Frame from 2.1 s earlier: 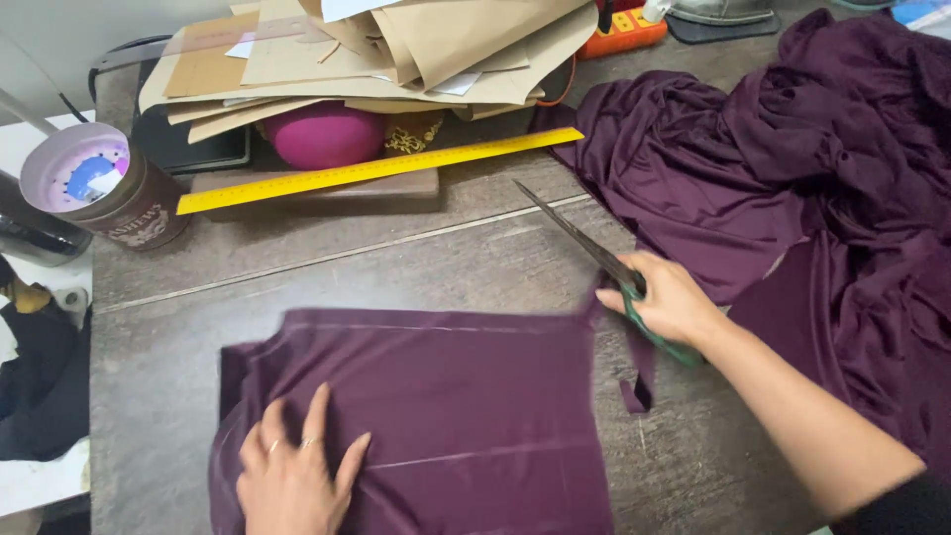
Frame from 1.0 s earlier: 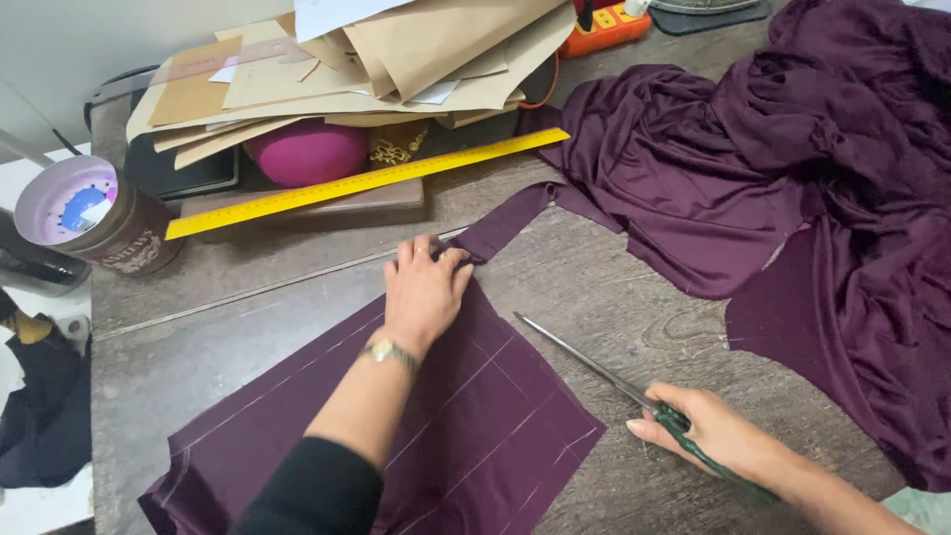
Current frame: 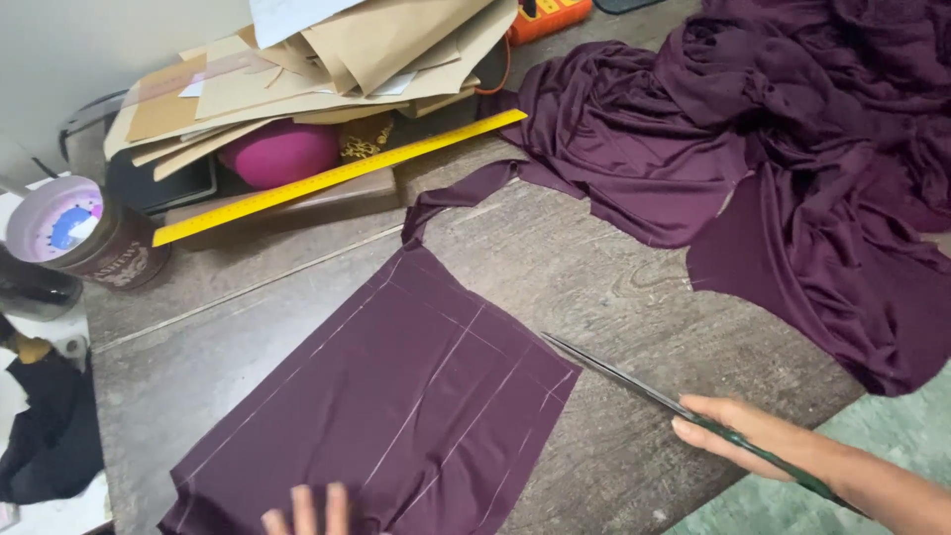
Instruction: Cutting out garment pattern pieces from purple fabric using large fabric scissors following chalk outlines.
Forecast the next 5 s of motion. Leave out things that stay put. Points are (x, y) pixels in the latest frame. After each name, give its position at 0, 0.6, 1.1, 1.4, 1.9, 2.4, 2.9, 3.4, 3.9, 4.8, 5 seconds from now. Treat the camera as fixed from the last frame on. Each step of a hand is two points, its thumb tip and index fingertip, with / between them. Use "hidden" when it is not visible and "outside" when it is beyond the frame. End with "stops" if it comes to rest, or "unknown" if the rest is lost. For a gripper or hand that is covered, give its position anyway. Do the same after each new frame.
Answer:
green-handled fabric scissors: (691, 418) (759, 484) (702, 462) (694, 458) (689, 459) (698, 456) (702, 455) (702, 453) (672, 440) (678, 441) (683, 440)
chalk-marked purple fabric piece: (386, 409) (391, 410) (396, 395) stops
left hand: (372, 518)/(336, 487) (468, 526)/outside (521, 432)/(522, 382) (520, 430)/(522, 383) (519, 429)/(520, 383) (522, 432)/(526, 384) stops
right hand: (677, 428)/(664, 412) (766, 482)/(753, 530) (697, 475)/(686, 440) (703, 476)/(683, 438) (690, 476)/(685, 442) (688, 467)/(685, 442) (693, 462)/(692, 445) (698, 468)/(691, 440) (656, 452)/(664, 420) stops

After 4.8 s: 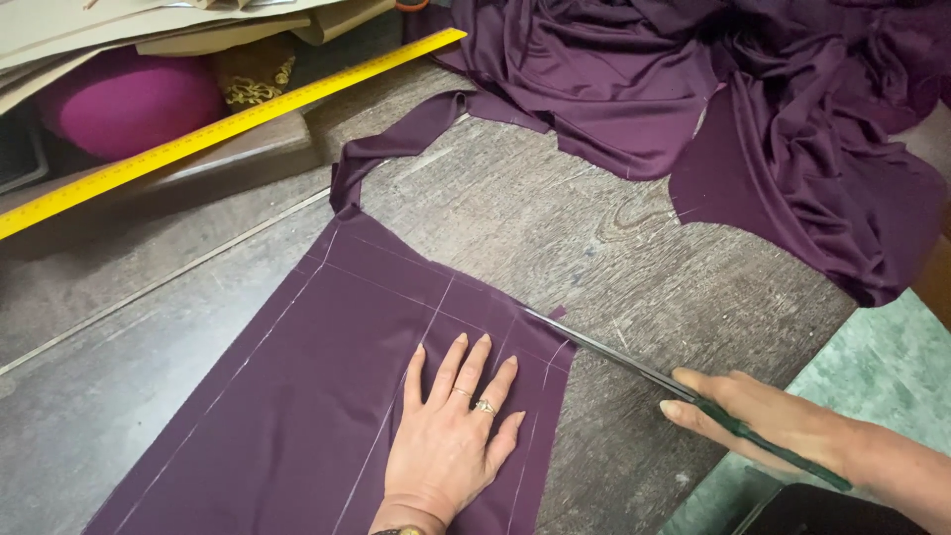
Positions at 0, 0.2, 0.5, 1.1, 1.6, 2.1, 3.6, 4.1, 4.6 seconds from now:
green-handled fabric scissors: (687, 394) (692, 392) (661, 382) (666, 380) (639, 368) (666, 363) (667, 376) (658, 366) (637, 357)
left hand: (523, 417)/(513, 359) (523, 419)/(513, 361) (523, 419)/(507, 359) (524, 419)/(507, 358) (526, 417)/(502, 353) (562, 388)/(537, 352) (546, 364)/(548, 356) (553, 367)/(550, 358) (552, 371)/(549, 359)
right hand: (668, 409)/(673, 367) (674, 410)/(669, 372) (645, 399)/(648, 360) (646, 392)/(636, 374) (621, 381)/(632, 348) (668, 392)/(662, 351) (649, 393)/(671, 417) (646, 379)/(638, 357) (615, 376)/(614, 369)

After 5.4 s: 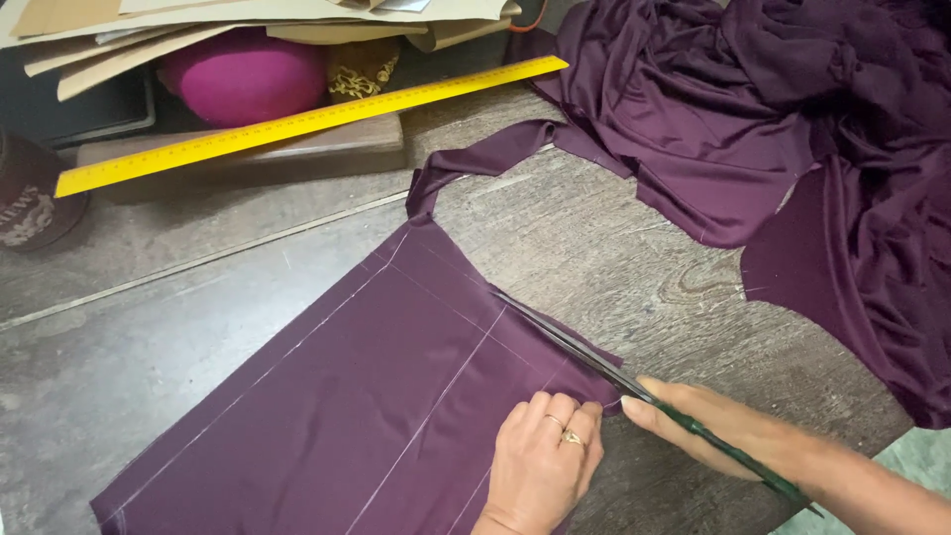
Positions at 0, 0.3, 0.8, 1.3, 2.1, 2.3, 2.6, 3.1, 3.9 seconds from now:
green-handled fabric scissors: (648, 398) (646, 398) (631, 385) (626, 381) (595, 363) (596, 359) (566, 343) (564, 338) (540, 326)
right hand: (625, 415)/(650, 429) (621, 409)/(640, 436) (608, 392)/(621, 365) (590, 382)/(626, 407) (563, 364)/(605, 391) (566, 366)/(585, 391) (530, 343)/(568, 370) (530, 341)/(556, 371) (502, 322)/(542, 353)

